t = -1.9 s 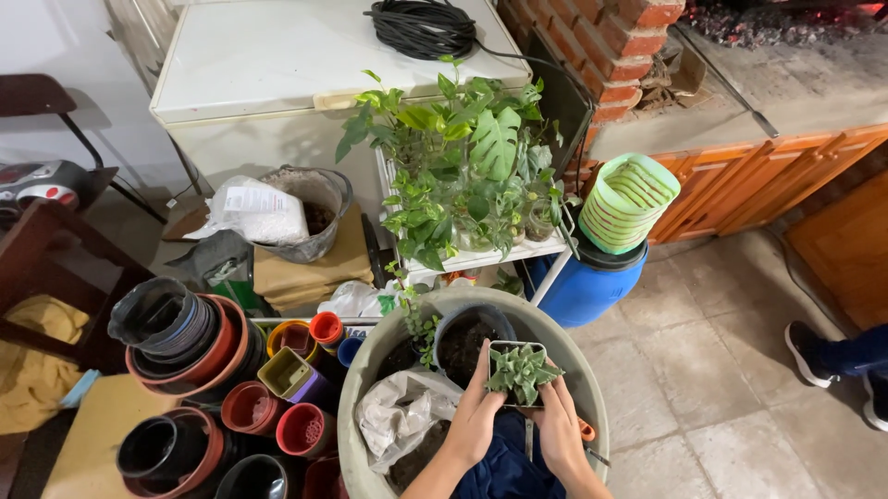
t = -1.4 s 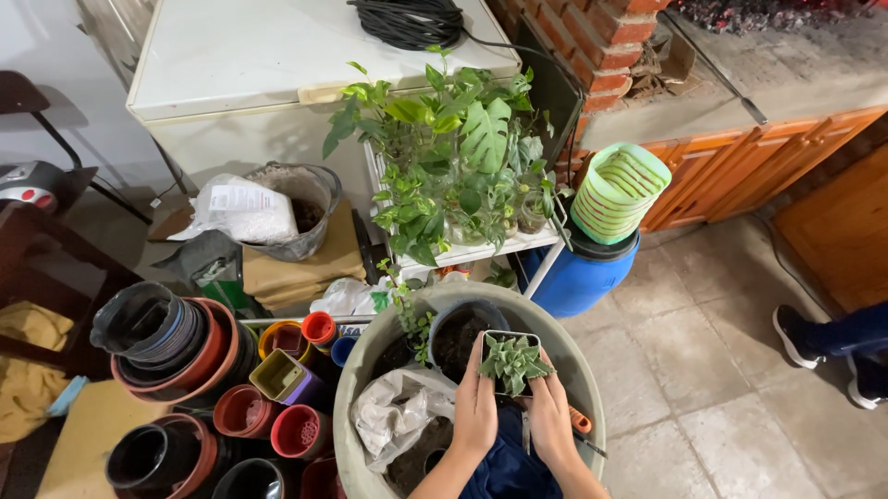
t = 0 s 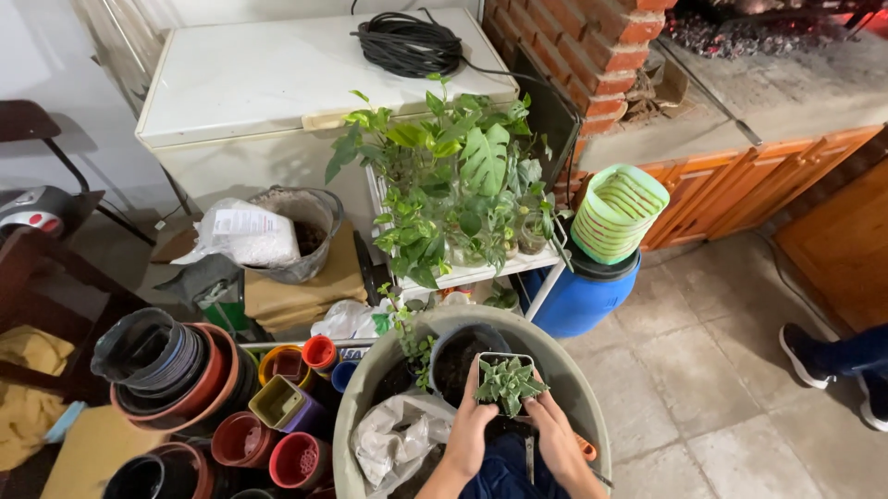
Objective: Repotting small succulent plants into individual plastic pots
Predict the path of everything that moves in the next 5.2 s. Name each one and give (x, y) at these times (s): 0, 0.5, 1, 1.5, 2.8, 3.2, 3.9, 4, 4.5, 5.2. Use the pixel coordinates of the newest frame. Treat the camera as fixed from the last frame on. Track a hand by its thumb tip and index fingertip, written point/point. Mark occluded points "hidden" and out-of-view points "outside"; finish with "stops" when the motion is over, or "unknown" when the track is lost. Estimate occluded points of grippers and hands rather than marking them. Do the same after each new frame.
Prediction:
succulent in white square pot: (505, 384) (497, 394) (483, 400) (485, 381) (487, 396) (494, 410) (514, 394) (516, 393) (511, 393) (518, 386)
left hand: (490, 402)/(479, 355) (494, 391)/(469, 366) (480, 398)/(466, 355) (466, 397)/(443, 355) (455, 370)/(471, 363) (473, 381)/(479, 375) (479, 398)/(496, 360) (481, 401)/(498, 356) (487, 367)/(501, 359) (497, 373)/(512, 355)
right hand: (527, 398)/(522, 371) (532, 392)/(515, 371) (526, 379)/(498, 383) (509, 384)/(506, 393) (513, 376)/(495, 386) (518, 382)/(501, 391) (542, 374)/(520, 380) (543, 375)/(523, 380) (543, 379)/(521, 384) (546, 378)/(542, 402)

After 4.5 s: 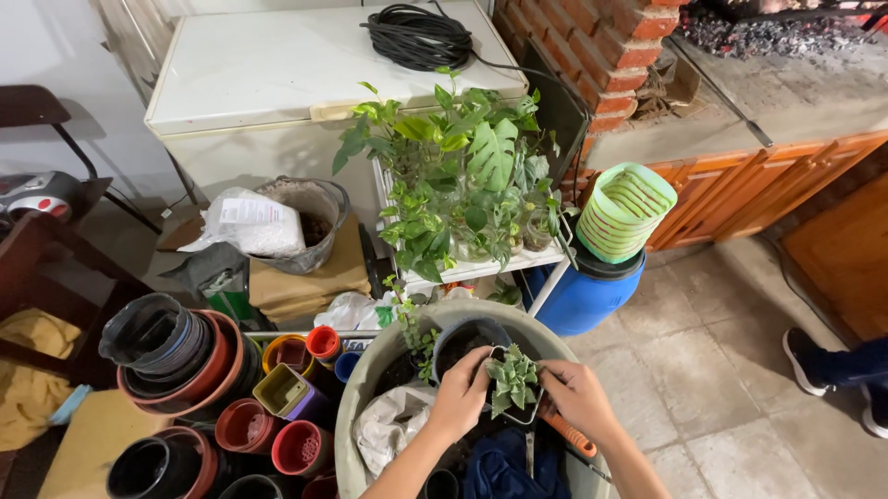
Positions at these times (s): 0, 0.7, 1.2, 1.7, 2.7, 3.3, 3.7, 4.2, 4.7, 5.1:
succulent in white square pot: (513, 384) (520, 378) (520, 368) (516, 365) (511, 357) (511, 356) (507, 366) (502, 365) stops
left hand: (491, 358)/(504, 350) (500, 364)/(515, 347) (495, 359)/(508, 339) (498, 358)/(506, 339) (492, 353)/(493, 329) (505, 362)/(483, 328) (522, 406)/(470, 330) (515, 396)/(473, 342) (512, 391)/(491, 353) (510, 396)/(489, 356)
right hand: (545, 371)/(523, 376) (548, 370)/(544, 394) (548, 364)/(545, 383) (548, 369)/(537, 378) (536, 369)/(531, 370) (536, 368)/(528, 364) (536, 370)/(524, 370) (526, 375)/(525, 348) (508, 383)/(518, 349) (506, 382)/(516, 353)

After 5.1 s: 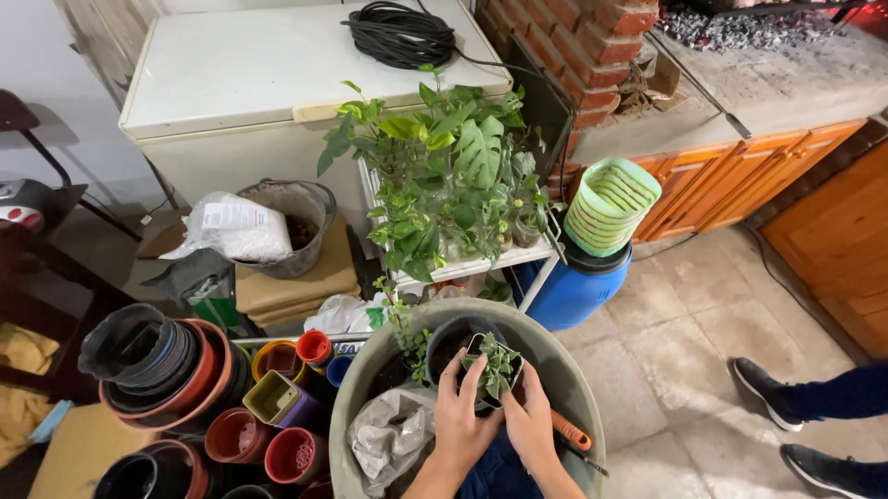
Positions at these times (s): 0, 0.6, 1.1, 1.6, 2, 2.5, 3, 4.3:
succulent in white square pot: (493, 367) (486, 387) (490, 421) (498, 443) (499, 439) (501, 416) (504, 357) (452, 414)
left hand: (504, 395)/(481, 356) (491, 418)/(468, 368) (484, 452)/(480, 391) (483, 475)/(497, 409) (483, 474)/(494, 400) (492, 451)/(494, 375) (409, 398)/(427, 373) (450, 456)/(413, 393)
right hand: (499, 382)/(508, 351) (516, 386)/(502, 384) (511, 380)/(504, 381) (516, 403)/(522, 403) (509, 399)/(509, 401) (509, 383)/(507, 388) (539, 361)/(529, 356) (512, 431)/(504, 401)

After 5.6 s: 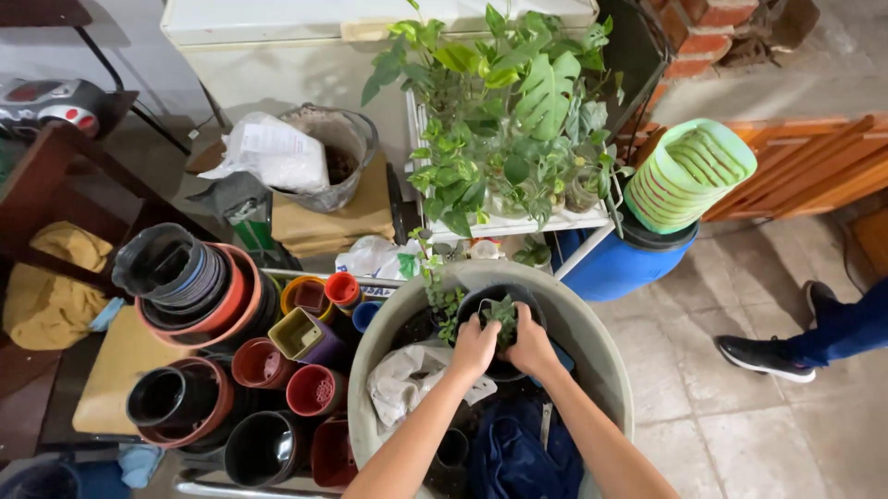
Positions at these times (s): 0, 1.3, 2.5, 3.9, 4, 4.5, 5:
succulent in white square pot: (499, 324) (494, 328) (514, 338) (525, 362) (526, 361) (516, 363) (518, 357)
thin black paintbrush: hidden hidden (661, 437) (647, 487) (649, 490) (645, 482) (643, 484)
left hand: (494, 321)/(491, 329) outside/(557, 487) (524, 362)/(516, 319) (542, 395)/(522, 335) (542, 398)/(522, 339) (531, 399)/(508, 336) (526, 396)/(508, 331)
right hand: (503, 349)/(517, 302) (578, 432)/(581, 430) (624, 417)/(603, 401) (618, 443)/(594, 420) (605, 440)/(585, 415) (617, 448)/(585, 421) (611, 438)/(580, 410)

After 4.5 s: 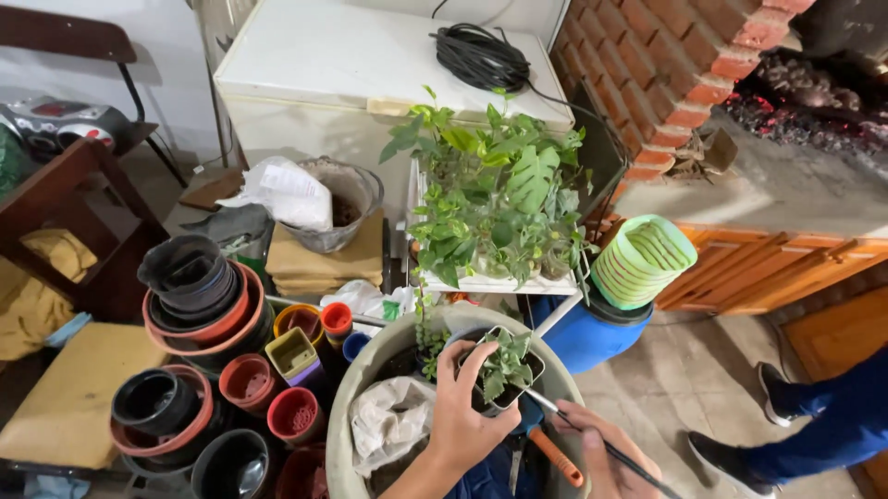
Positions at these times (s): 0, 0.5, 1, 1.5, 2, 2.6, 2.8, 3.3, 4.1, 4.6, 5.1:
succulent in white square pot: (502, 369) (505, 362) (504, 359) (503, 363) (488, 390) (530, 365) (536, 359) (541, 349) (494, 350) (489, 371) (501, 378)
thin black paintbrush: (605, 445) (602, 448) (574, 463) (638, 442) (710, 443) (632, 365) (659, 368) (638, 400) (651, 434) (644, 434) (653, 437)
left hand: (513, 402)/(498, 345) (509, 398)/(499, 340) (500, 400)/(500, 336) (502, 395)/(493, 337) (484, 427)/(477, 378) (508, 394)/(519, 327) (510, 364)/(527, 293) (550, 397)/(527, 334) (480, 387)/(491, 306) (452, 404)/(500, 331) (453, 403)/(513, 342)
right hand: (584, 426)/(559, 411) (580, 418)/(555, 402) (544, 431)/(520, 424) (611, 426)/(618, 418) (678, 418)/(667, 414) (532, 417)/(565, 396) (535, 398)/(574, 368) (522, 386)/(573, 409) (618, 411)/(613, 402) (603, 401)/(579, 395) (586, 401)/(565, 401)

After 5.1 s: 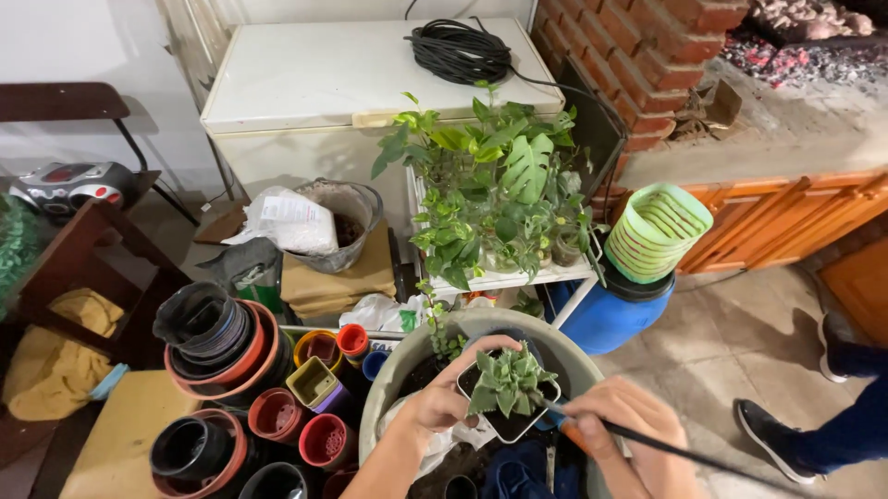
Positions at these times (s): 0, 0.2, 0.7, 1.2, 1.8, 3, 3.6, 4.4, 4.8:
succulent in white square pot: (508, 391) (513, 393) (515, 392) (507, 400) (506, 410) (492, 428) (509, 422) (512, 409) (508, 402)
thin black paintbrush: (659, 445) (674, 438) (669, 442) (675, 446) (642, 461) (655, 461) (676, 466) (635, 481) (623, 468)
left hand: (463, 422)/(515, 351) (465, 423)/(522, 356) (465, 424)/(522, 356) (457, 430)/(516, 362) (459, 436)/(520, 366) (456, 420)/(516, 395) (458, 438)/(523, 387) (460, 430)/(525, 373) (462, 431)/(522, 367)
right hand: (586, 415)/(567, 414) (588, 408)/(571, 407) (581, 411)/(572, 407) (615, 416)/(597, 416) (604, 423)/(585, 426) (617, 448)/(600, 439) (647, 442)/(621, 438) (569, 455)/(560, 447) (576, 447)/(565, 445)

